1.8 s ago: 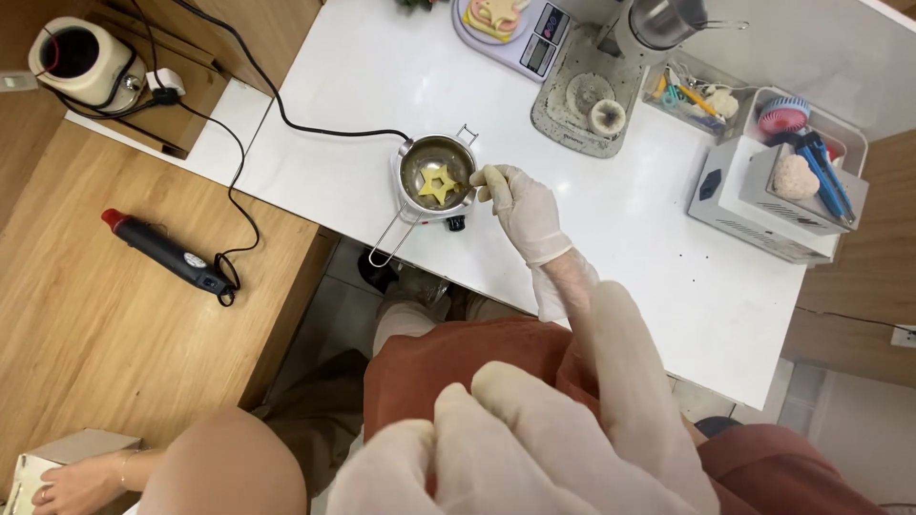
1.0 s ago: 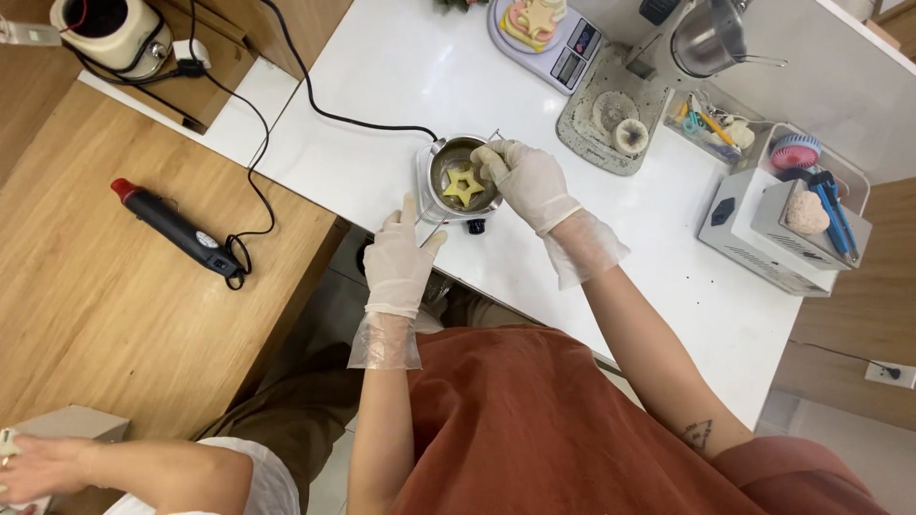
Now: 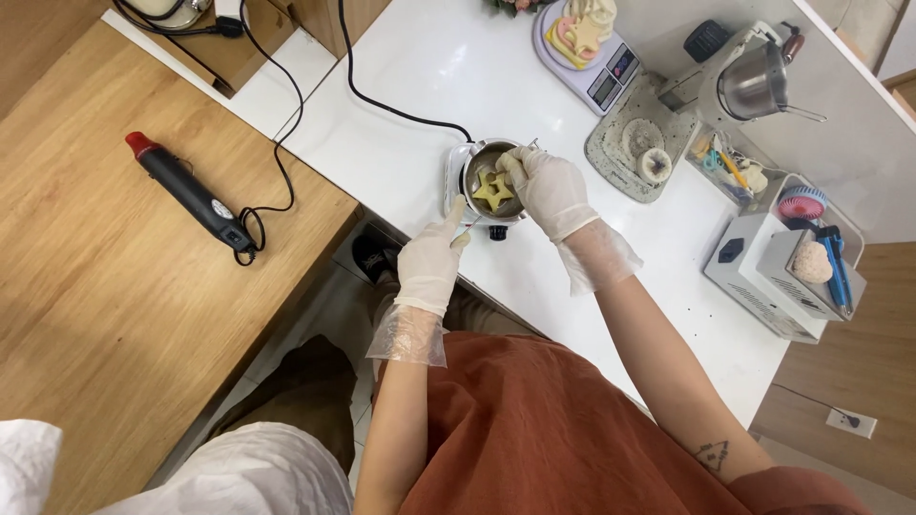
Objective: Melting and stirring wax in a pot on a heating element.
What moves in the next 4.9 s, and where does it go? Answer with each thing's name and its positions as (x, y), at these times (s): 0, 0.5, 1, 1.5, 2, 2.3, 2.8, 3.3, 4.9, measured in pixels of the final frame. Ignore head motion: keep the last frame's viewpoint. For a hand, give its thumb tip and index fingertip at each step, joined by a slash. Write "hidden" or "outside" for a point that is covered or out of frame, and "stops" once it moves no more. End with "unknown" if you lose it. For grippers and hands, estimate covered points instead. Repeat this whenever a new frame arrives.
small steel melting pot: (495, 182) (497, 180) (497, 180) (497, 179) (506, 177) (497, 176) (501, 181) (498, 174) (472, 187)
left hand: (468, 239)/(461, 199) (469, 235)/(461, 195) (468, 235)/(460, 194) (467, 239)/(459, 198) (473, 233)/(469, 189) (462, 231)/(454, 190) (464, 237)/(457, 195) (464, 229)/(458, 186) (433, 248)/(434, 210)
right hand: (506, 162)/(505, 165) (504, 159)/(504, 161) (506, 157)/(505, 162) (502, 162)/(503, 160) (517, 158)/(518, 162) (527, 149)/(523, 155) (518, 153)/(511, 162) (508, 154)/(504, 159) (511, 148)/(504, 161)

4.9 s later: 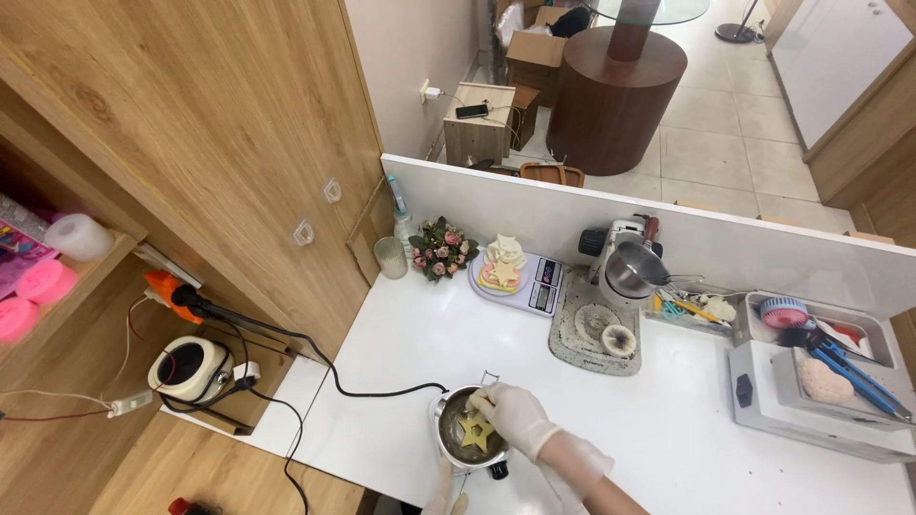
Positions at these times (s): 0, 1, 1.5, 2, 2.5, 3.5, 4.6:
right hand: (476, 399)/(478, 408) (484, 416)/(486, 409) (490, 415)/(491, 411) (487, 419)/(489, 415) (489, 424)/(494, 424) (490, 422)/(494, 418) (492, 421)/(494, 416)

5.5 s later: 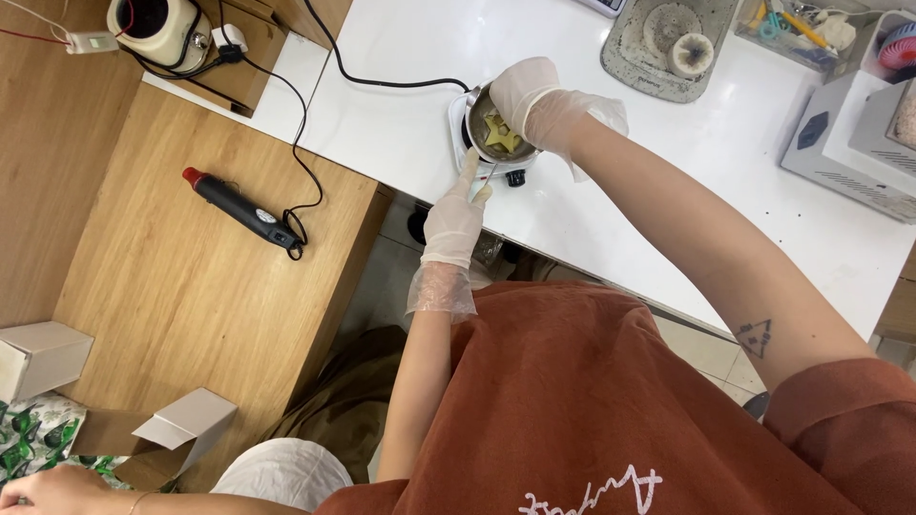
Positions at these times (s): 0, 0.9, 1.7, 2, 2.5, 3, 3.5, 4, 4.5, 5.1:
right hand: (516, 120)/(522, 110) (519, 125)/(520, 109) (519, 122)/(521, 109) (518, 125)/(520, 110) (522, 125)/(522, 109) (517, 121)/(519, 108) (519, 118)/(520, 106) (517, 116)/(518, 104) (520, 121)/(520, 105) (537, 131)/(540, 119)

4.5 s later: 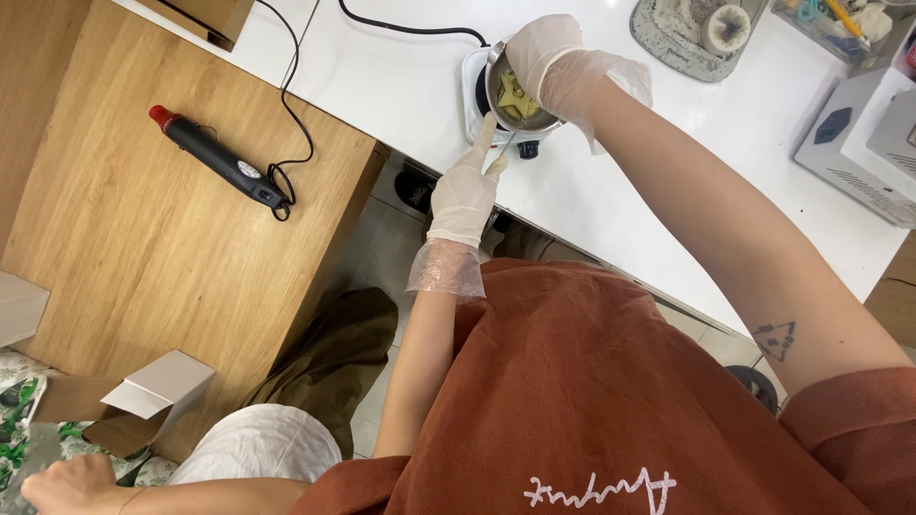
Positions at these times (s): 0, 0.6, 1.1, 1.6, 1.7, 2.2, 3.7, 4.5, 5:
right hand: (538, 85)/(539, 67) (556, 98)/(560, 85) (549, 85)/(553, 72) (537, 74)/(544, 64) (536, 74)/(543, 65) (548, 90)/(555, 81) (545, 81)/(554, 73) (541, 72)/(553, 65) (541, 69)/(551, 63)

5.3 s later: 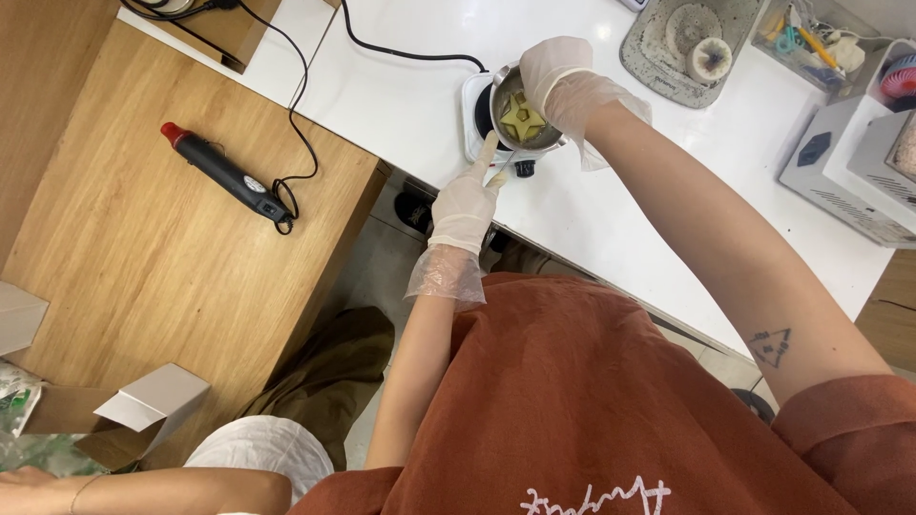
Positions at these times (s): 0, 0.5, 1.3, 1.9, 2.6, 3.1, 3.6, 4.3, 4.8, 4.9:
right hand: (536, 94)/(547, 87) (539, 94)/(548, 86) (544, 103)/(545, 90) (538, 95)/(547, 91) (537, 100)/(541, 93) (542, 109)/(547, 111) (541, 101)/(546, 103) (548, 97)/(546, 97) (552, 100)/(556, 108) (543, 98)/(545, 105)

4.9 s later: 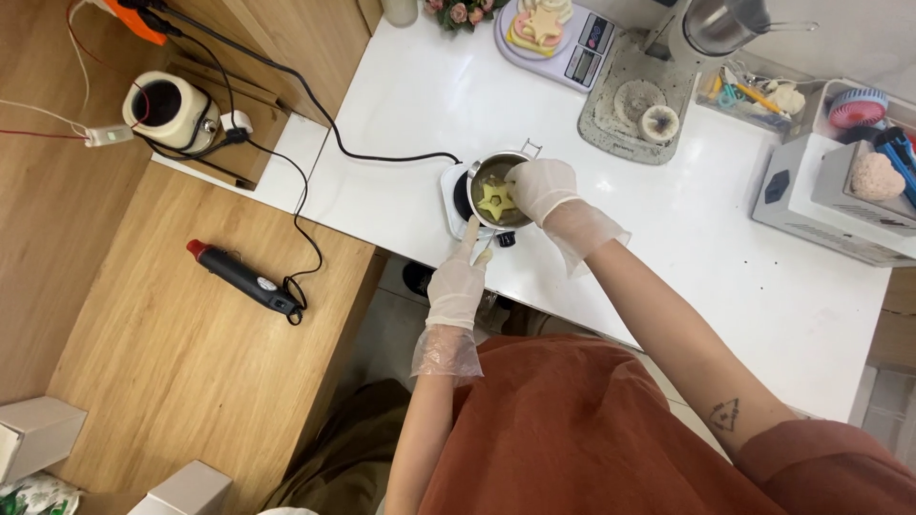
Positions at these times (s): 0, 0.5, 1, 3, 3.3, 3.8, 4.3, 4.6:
small steel melting pot: (504, 190) (501, 197) (510, 202) (486, 183) stops
thin stirring stick: hidden (518, 207) (515, 219) (502, 198) (511, 181) (495, 170) (494, 179) hidden
left hand: (492, 258)/(476, 222) (491, 259)/(474, 223) (501, 264)/(483, 228) (486, 247)/(453, 220) (491, 242)/(452, 217) (495, 246)/(461, 222) (494, 245)/(469, 216) (493, 244)/(469, 215)
right hand: (518, 187)/(522, 191) (533, 219)/(527, 205) (527, 242)/(519, 218) (518, 221)/(510, 200) (530, 187)/(521, 172) (504, 170)/(504, 163) (501, 177)/(502, 176) (494, 178)/(500, 179)

